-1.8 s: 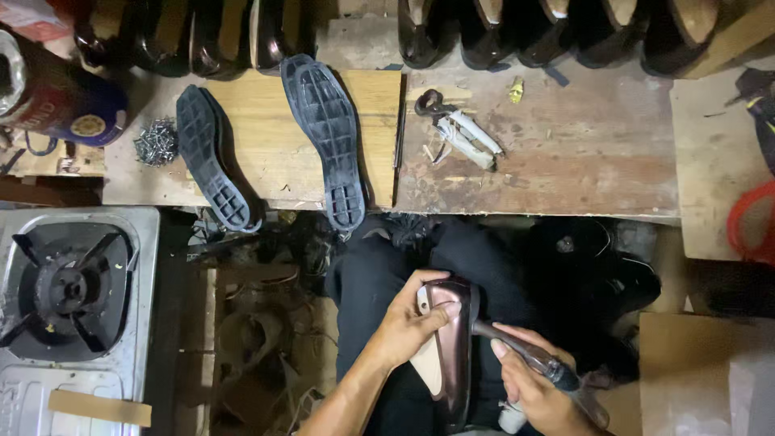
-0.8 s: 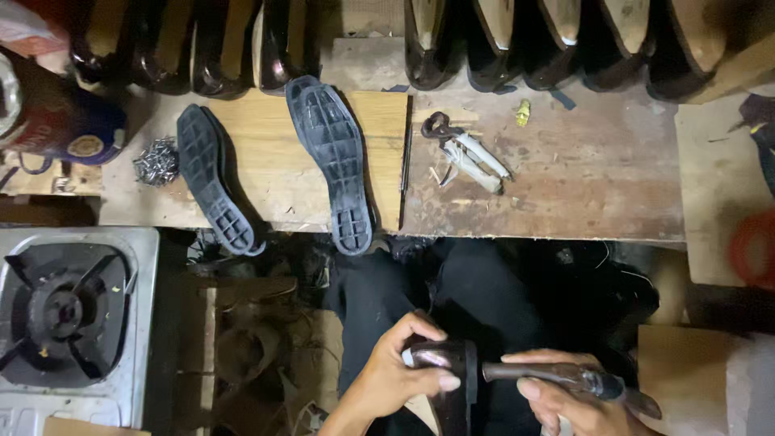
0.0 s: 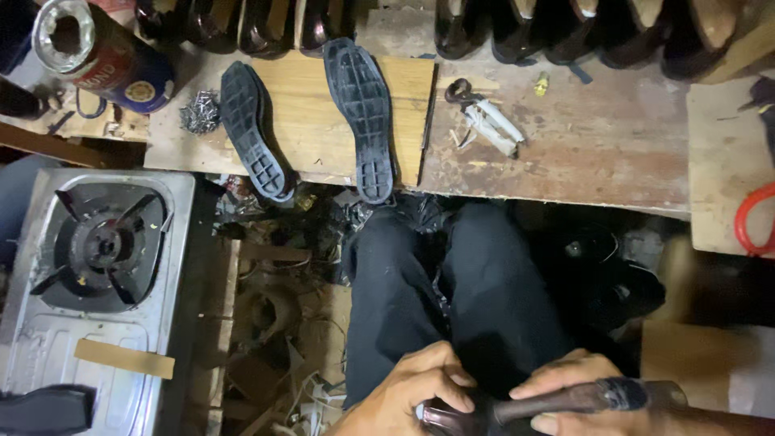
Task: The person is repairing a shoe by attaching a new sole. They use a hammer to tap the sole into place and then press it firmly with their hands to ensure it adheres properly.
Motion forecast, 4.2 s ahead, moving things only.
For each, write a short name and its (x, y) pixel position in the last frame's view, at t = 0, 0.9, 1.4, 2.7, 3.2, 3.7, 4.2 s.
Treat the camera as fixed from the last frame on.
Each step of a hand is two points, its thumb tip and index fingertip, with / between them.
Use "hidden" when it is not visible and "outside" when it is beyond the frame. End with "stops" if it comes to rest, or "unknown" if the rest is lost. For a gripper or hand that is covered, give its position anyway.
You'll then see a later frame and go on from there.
glossy brown shoe with black sole: (458, 419) (443, 328) (458, 329) (469, 320) (440, 252) (454, 267) (458, 266)
hammer with white wrapped handle: (593, 400) (515, 413) (550, 354) (555, 359) (505, 355) (485, 307) (506, 307)
left hand: (461, 432)/(461, 402) (435, 333)/(456, 328) (459, 347)/(456, 331) (465, 371)/(467, 324) (400, 275)/(394, 240) (405, 268)/(405, 248) (414, 275)/(406, 245)
right hand: (544, 426)/(518, 402) (485, 408)/(472, 349) (509, 354)/(508, 366) (520, 381)/(522, 368) (493, 370)/(492, 341) (474, 308)/(493, 286) (492, 321)/(502, 309)

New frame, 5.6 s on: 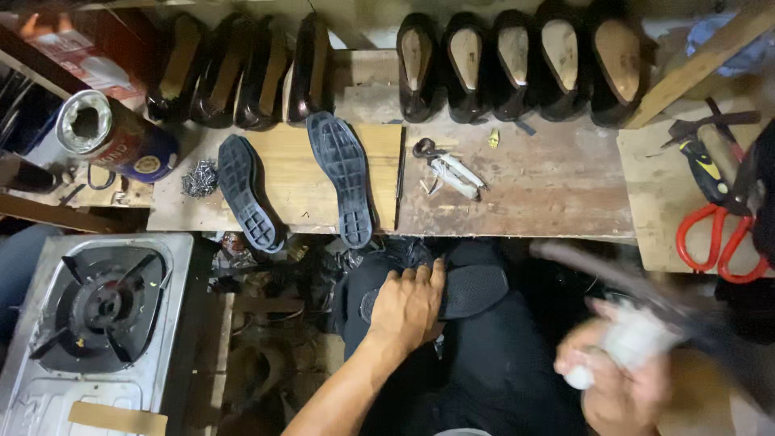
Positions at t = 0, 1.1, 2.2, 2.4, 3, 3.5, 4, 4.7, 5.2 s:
glossy brown shoe with black sole: (446, 294) (446, 295) (482, 292) (478, 299) (477, 313) (478, 325) (484, 325) (486, 328) (474, 322)
hammer with white wrapped handle: (630, 321) (563, 344) (611, 207) stops
left hand: (437, 321)/(435, 259) (440, 327)/(438, 260) (497, 322)/(476, 246) (459, 302)/(445, 238) (437, 305)/(435, 270) (457, 320)/(431, 256) (416, 254)/(432, 240) (408, 252)/(426, 238) (398, 246)/(421, 232)
right hand: (597, 351)/(599, 327) (525, 355)/(527, 332) (486, 345)/(491, 284) (489, 331)/(501, 298) (522, 344)/(517, 327) (525, 329)/(511, 309) (528, 377)/(487, 327) (520, 346)/(476, 331) (507, 339)/(469, 322)

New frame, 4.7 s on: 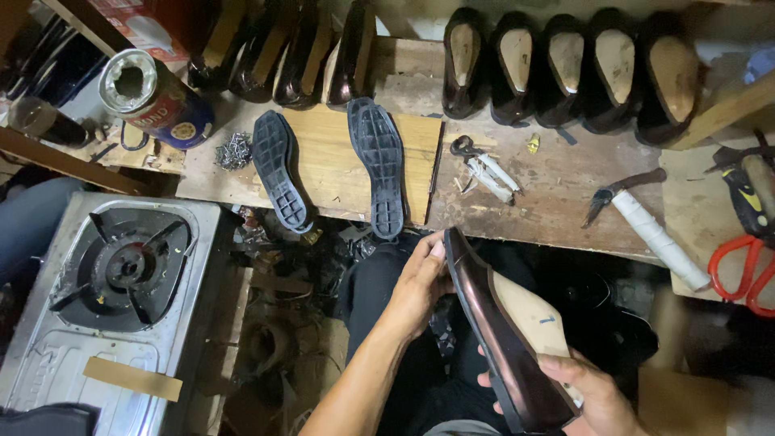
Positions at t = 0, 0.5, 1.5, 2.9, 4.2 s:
glossy brown shoe with black sole: (509, 333) (498, 326) (468, 355) (476, 365) (463, 390)
hammer with white wrapped handle: (647, 228) (647, 228) (647, 228) (647, 228) outside
left hand: (437, 248)/(454, 236) (428, 242)/(450, 230) (485, 385)/(435, 312) (480, 399)/(454, 306) (468, 403)/(479, 363)
right hand: (545, 355)/(496, 334) (534, 346)/(492, 325) (483, 371)/(476, 320) (503, 355)/(487, 328) outside/(534, 397)

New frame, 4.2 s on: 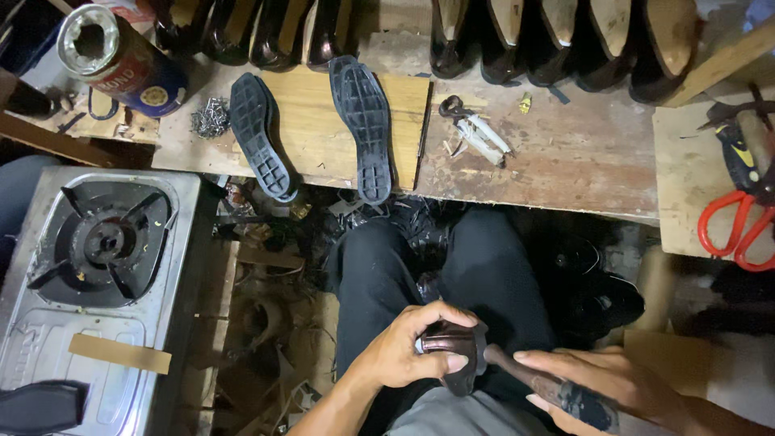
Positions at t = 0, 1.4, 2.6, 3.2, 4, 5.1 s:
glossy brown shoe with black sole: (453, 351) (439, 340) (493, 289) (391, 77) (413, 20) (402, 15)
hammer with white wrapped handle: (569, 395) (584, 299) (640, 184) stops
brown shoe with tan unsoled bottom: (331, 31) (331, 31) (331, 31) (331, 31) (331, 31) outside
left hand: (459, 363)/(469, 324) (440, 347)/(440, 287) (438, 361)/(435, 284) (385, 124)/(370, 111) (418, 21)/(388, 18) outside
right hand: (545, 402)/(524, 354) (548, 312)/(551, 276) (547, 294)/(536, 252) (444, 277)/(442, 254) (428, 271)/(429, 259) (418, 256)/(421, 245)

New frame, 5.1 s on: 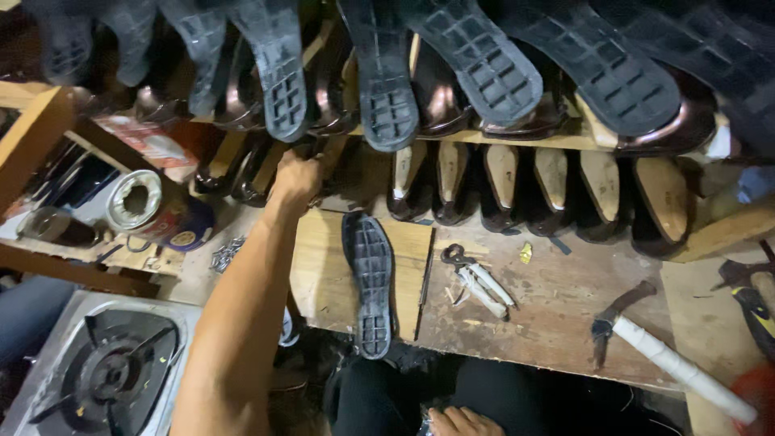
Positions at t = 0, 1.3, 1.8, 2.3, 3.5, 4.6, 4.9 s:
brown shoe with tan unsoled bottom: (317, 160) outside outside outside outside outside outside
black rubber sole: (369, 281) (369, 281) (342, 298) (434, 341) outside outside outside
left hand: (328, 146)/(314, 143) outside/(338, 405) (349, 433)/(342, 403) (374, 423)/(349, 381) outside/(360, 406) outside/(347, 431) outside/(351, 433)
right hand: (421, 408)/(424, 394) (361, 407)/(356, 385) (340, 304)/(364, 257) (457, 322)/(446, 296) outside outside outside

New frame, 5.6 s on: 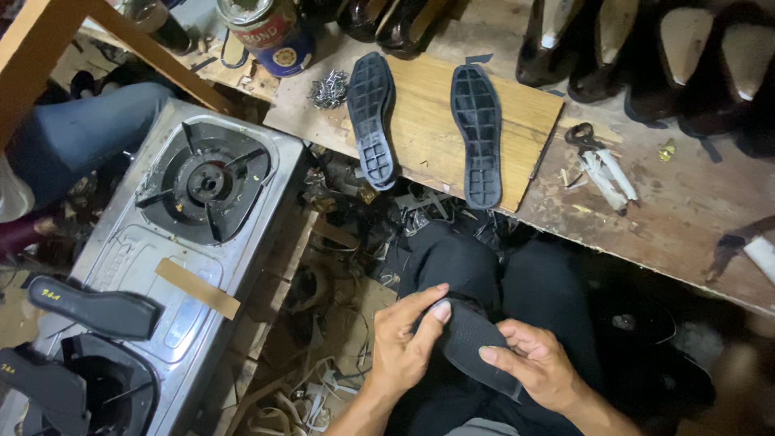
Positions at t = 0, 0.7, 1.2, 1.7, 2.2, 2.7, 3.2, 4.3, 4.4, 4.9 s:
brown shoe with tan unsoled bottom: (472, 333) (468, 329) (462, 329) (464, 332) (466, 338) (481, 340) (491, 337) (519, 344) (519, 344) (528, 341)
black rubber sole: (477, 346) (470, 354) (461, 355) (460, 363) (458, 368) (473, 376) (487, 370) (522, 375) (516, 378) (526, 372)
left hand: (443, 312)/(443, 289) (420, 326)/(427, 306) (417, 324)/(422, 315) (430, 352)/(436, 323) (430, 349)/(429, 337) (442, 348)/(426, 338) (466, 357)/(458, 328) (496, 384)/(492, 352) (496, 366)/(490, 335) (520, 339)/(507, 319)
right hand: (487, 354)/(482, 345) (475, 358)/(471, 350) (470, 361)/(469, 353) (468, 364)/(468, 359) (466, 369)/(468, 357) (506, 383)/(506, 375) (516, 369)/(523, 358) (536, 348)/(538, 326) (534, 353)/(536, 329) (538, 354)/(547, 337)

